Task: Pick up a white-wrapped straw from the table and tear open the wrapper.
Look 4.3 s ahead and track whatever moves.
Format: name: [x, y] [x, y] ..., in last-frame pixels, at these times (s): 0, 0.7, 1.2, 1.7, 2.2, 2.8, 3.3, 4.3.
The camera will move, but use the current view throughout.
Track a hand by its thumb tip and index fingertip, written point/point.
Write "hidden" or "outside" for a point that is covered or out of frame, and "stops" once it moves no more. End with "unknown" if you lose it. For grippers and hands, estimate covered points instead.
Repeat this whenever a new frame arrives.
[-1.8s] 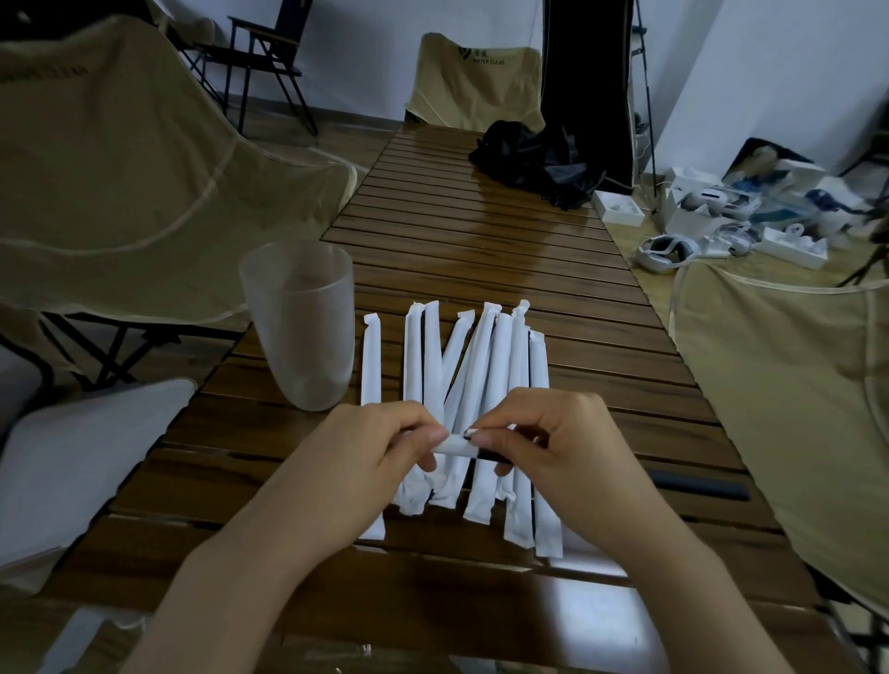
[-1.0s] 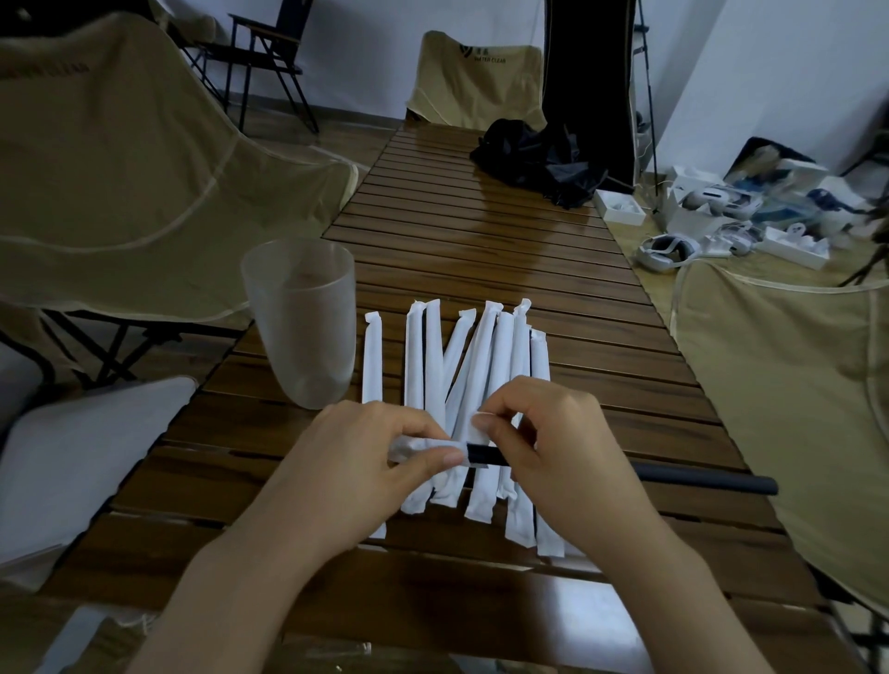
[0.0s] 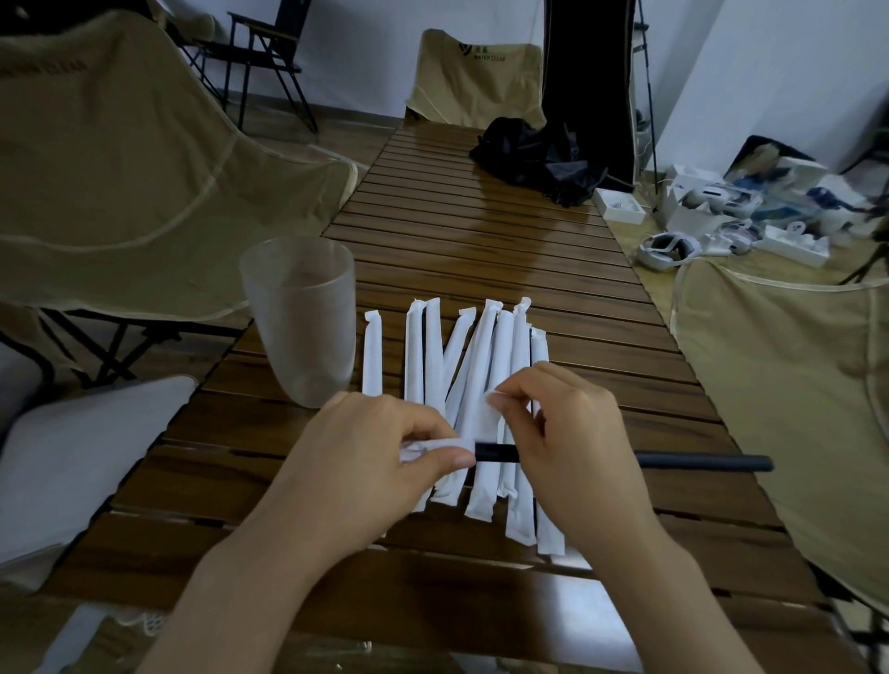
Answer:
black straw: [611, 457] [574, 480] [595, 494] [599, 482] [601, 499] [603, 488] [598, 475] [617, 494]
white paper straw wrapper: [438, 449] [435, 457] [428, 455] [429, 443] [428, 442] [417, 430] [422, 436] [424, 430]
left hand: [481, 446]/[473, 448] [469, 458]/[468, 441] [469, 458]/[469, 444] [451, 432]/[452, 439] [450, 427]/[451, 430] [436, 410]/[434, 442] [454, 422]/[451, 424] [464, 437]/[457, 414]
right hand: [494, 395]/[490, 402] [591, 427]/[574, 430] [459, 443]/[444, 440] [467, 423]/[456, 438] [476, 430]/[457, 444] [462, 410]/[447, 420] [462, 419]/[448, 419] [477, 403]/[462, 421]

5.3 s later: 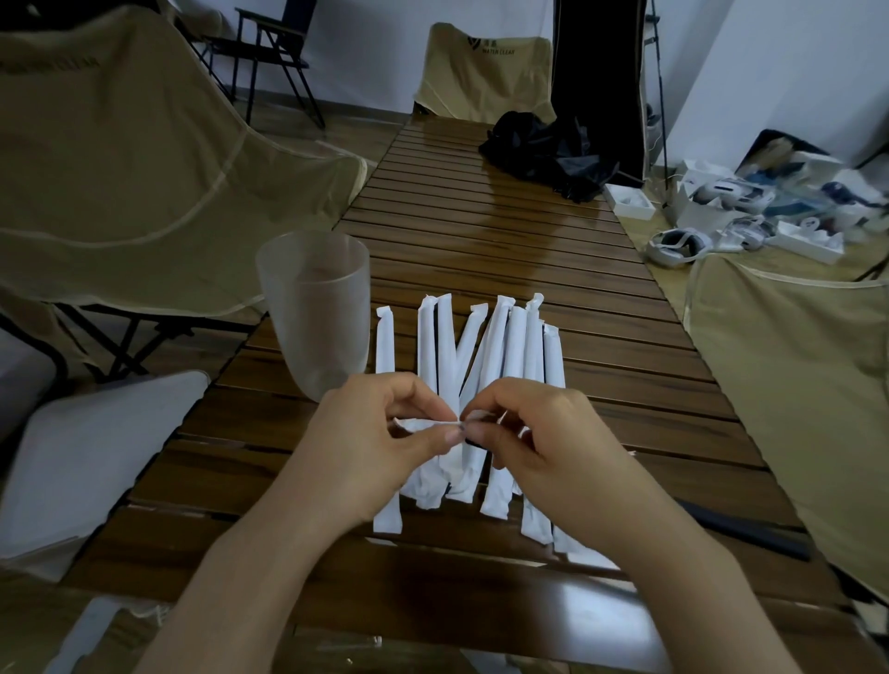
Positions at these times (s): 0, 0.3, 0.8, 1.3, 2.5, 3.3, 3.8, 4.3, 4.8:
black straw: [636, 492] [646, 491] [656, 475] [663, 468] [686, 495] [696, 483] [676, 478] [640, 464] [645, 460]
white paper straw wrapper: [432, 424] [435, 427] [436, 440] [451, 455] [469, 432] [494, 428] [486, 425] [484, 433] [492, 404]
left hand: [468, 423]/[460, 416] [477, 424]/[469, 430] [495, 433]/[468, 421] [503, 460]/[496, 431] [509, 442]/[494, 394] [489, 414]/[494, 410] [470, 402]/[475, 406] [474, 407]/[477, 409] [503, 400]/[449, 369]
right hand: [461, 417]/[456, 426] [489, 401]/[478, 421] [496, 401]/[485, 415] [512, 399]/[502, 414] [497, 449]/[474, 413] [514, 446]/[517, 430] [523, 432]/[504, 401] [509, 435]/[487, 423] [519, 416]/[514, 407]

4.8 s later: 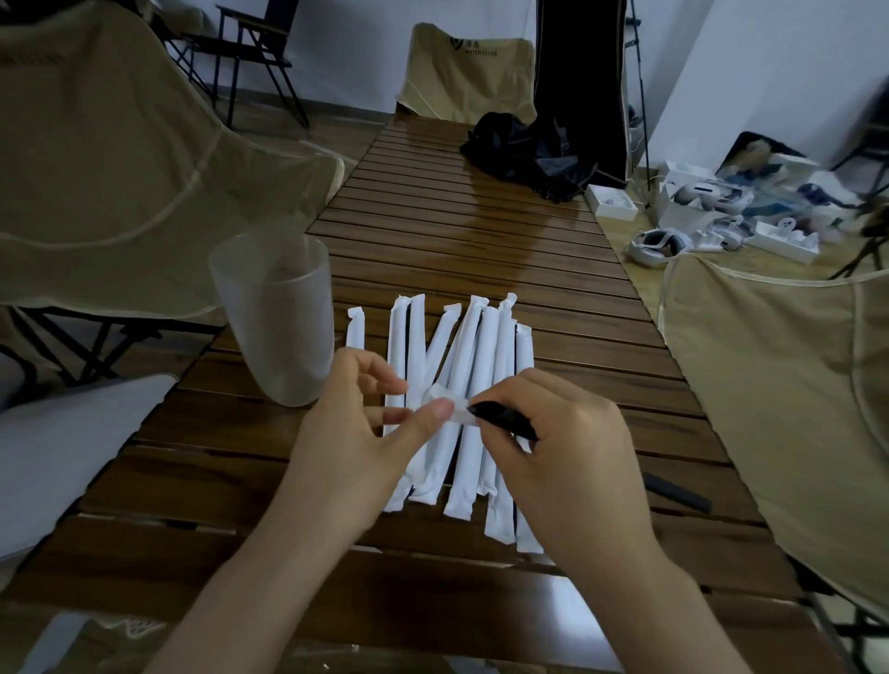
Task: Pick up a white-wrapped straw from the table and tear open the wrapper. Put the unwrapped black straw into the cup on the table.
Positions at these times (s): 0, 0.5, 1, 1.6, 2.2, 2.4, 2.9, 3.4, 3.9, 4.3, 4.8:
black straw: [597, 459] [577, 471] [571, 483] [593, 482] [585, 481] [590, 487] [718, 526] [587, 431] [550, 193] [271, 131] [283, 282]
white paper straw wrapper: [447, 404] [448, 395] [444, 390] [451, 386] [462, 378] [460, 384] [553, 435] hidden hidden hidden [566, 442]
left hand: [453, 400]/[405, 370] [468, 413]/[443, 386] [461, 421]/[445, 404] [460, 415]/[445, 390] [462, 387]/[453, 400] [445, 386]/[443, 397] [426, 446]/[425, 450] [451, 467]/[447, 428] [432, 460]/[429, 418] [351, 396]/[341, 380] [344, 419]/[332, 412]
right hand: [475, 416]/[471, 407] [459, 404]/[462, 413] [459, 415]/[468, 433] [457, 404]/[468, 411] [481, 391]/[498, 416] [485, 387]/[492, 413] [595, 414]/[616, 434] [485, 470]/[455, 403] [468, 176]/[470, 202] [190, 41]/[226, 55] [406, 445]/[408, 414]

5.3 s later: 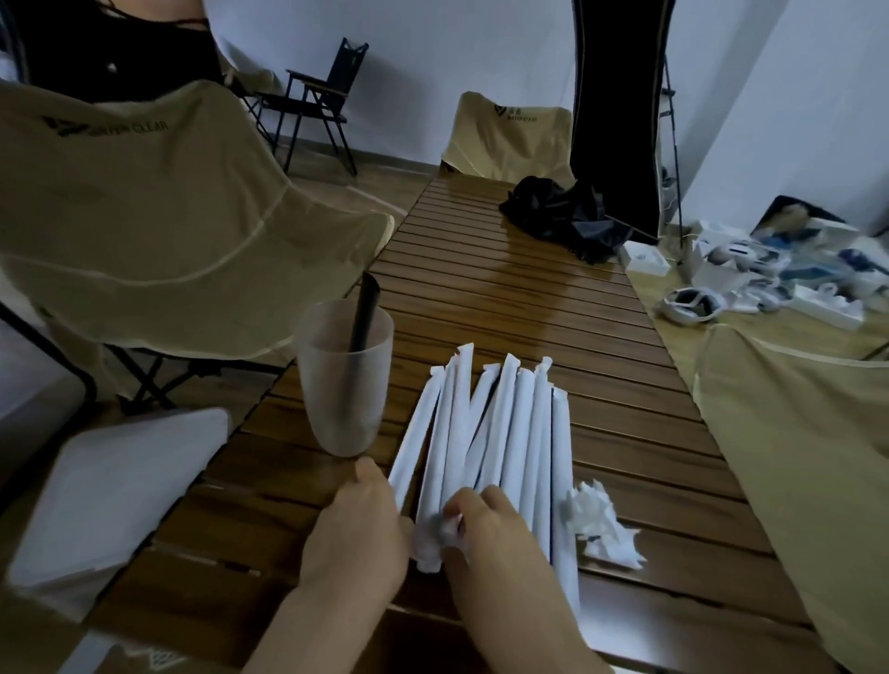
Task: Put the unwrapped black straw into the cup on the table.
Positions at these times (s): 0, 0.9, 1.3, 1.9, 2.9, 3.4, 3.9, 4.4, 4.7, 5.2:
white-wrapped black straw: [406, 466] [411, 504] [420, 510] [382, 512] [324, 517] [319, 536] [319, 516] [325, 524] [317, 520] [322, 517]
left hand: [401, 505]/[386, 477] [451, 512]/[468, 461] [458, 495]/[473, 466] [483, 491]/[476, 497] [435, 479]/[422, 485] [411, 470]/[404, 483] [432, 469]/[421, 463] [471, 513]/[431, 495] [471, 521]/[424, 511] [473, 513]/[431, 501]
right hand: [452, 538]/[440, 511] [460, 528]/[458, 519] [500, 507]/[503, 523] [522, 496]/[506, 520] [480, 519]/[473, 521] [480, 529]/[469, 537] [477, 504]/[501, 470] [463, 513]/[480, 507] [466, 524]/[462, 512] [471, 523]/[467, 504]

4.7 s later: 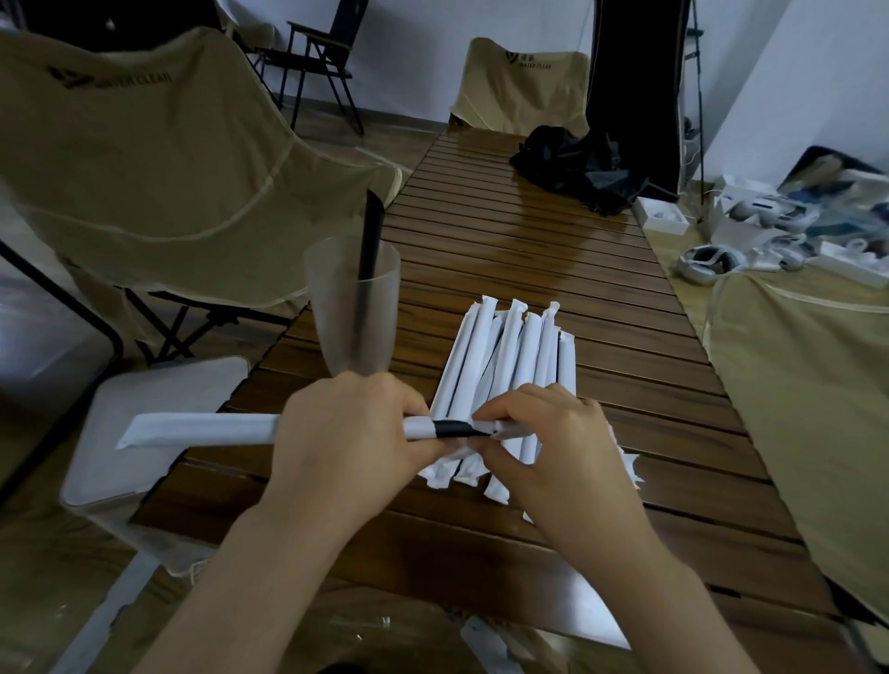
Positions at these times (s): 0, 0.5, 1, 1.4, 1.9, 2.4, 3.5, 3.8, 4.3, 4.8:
white-wrapped black straw: [333, 428] [337, 427] [347, 433] [343, 421] [362, 413] [366, 407] [351, 438] [349, 449] [340, 432] [342, 451]
torn white wrapper piece: hidden hidden hidden hidden [538, 474] [542, 479] [493, 438] [500, 441] [599, 424] [585, 438]
left hand: [475, 432]/[432, 426] [477, 424]/[438, 418] [478, 444]/[441, 431] [486, 437]/[462, 421] [491, 437]/[493, 412] [452, 486]/[448, 470] [475, 405]/[472, 412] [477, 411]/[464, 428] [444, 392]/[445, 401] [454, 413]/[444, 410]
right hand: [471, 435]/[467, 426] [476, 437]/[472, 419] [500, 420]/[475, 420] [507, 409]/[492, 431] [504, 443]/[500, 464] [522, 455]/[523, 485] [502, 435]/[510, 413] [520, 432]/[517, 435] [645, 422]/[626, 425] [614, 430]/[632, 401]

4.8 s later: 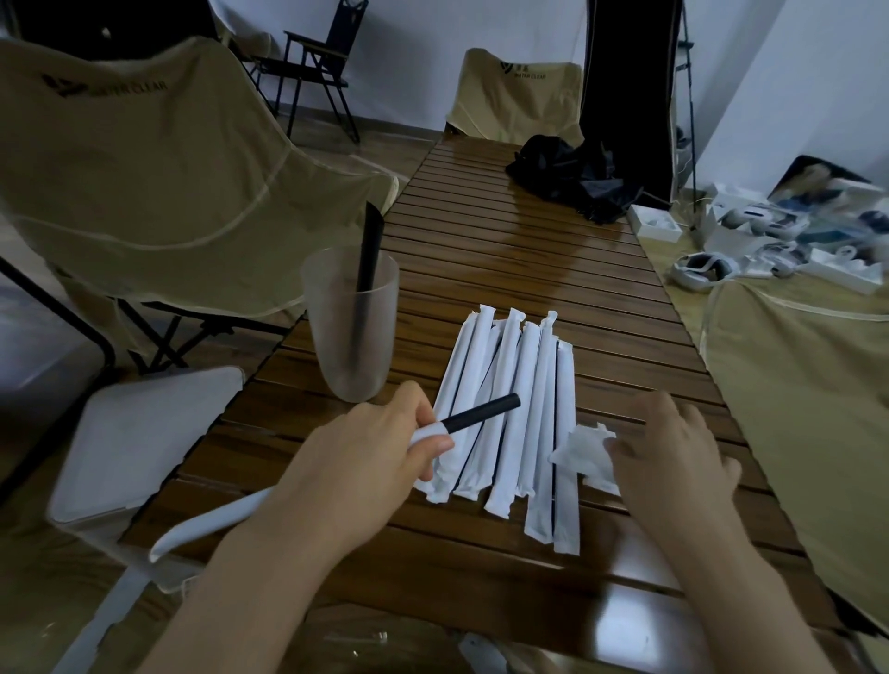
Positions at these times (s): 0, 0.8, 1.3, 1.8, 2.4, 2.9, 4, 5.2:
white-wrapped black straw: [340, 467] [376, 444] [449, 441] [471, 444] [480, 442] [476, 450] [443, 408] [493, 435]
left hand: [454, 427]/[443, 424] [482, 445]/[471, 429] [474, 440]/[462, 430] [499, 434]/[486, 441] [488, 418]/[478, 442] [469, 438]/[470, 463] [449, 391]/[449, 401] [497, 430]/[484, 432]
right hand: [615, 442]/[632, 412] [503, 460]/[493, 446] [505, 449]/[487, 439] [515, 437]/[504, 449] [533, 425]/[509, 433] [526, 433]/[496, 439] [606, 421]/[598, 433] [511, 440]/[507, 435]

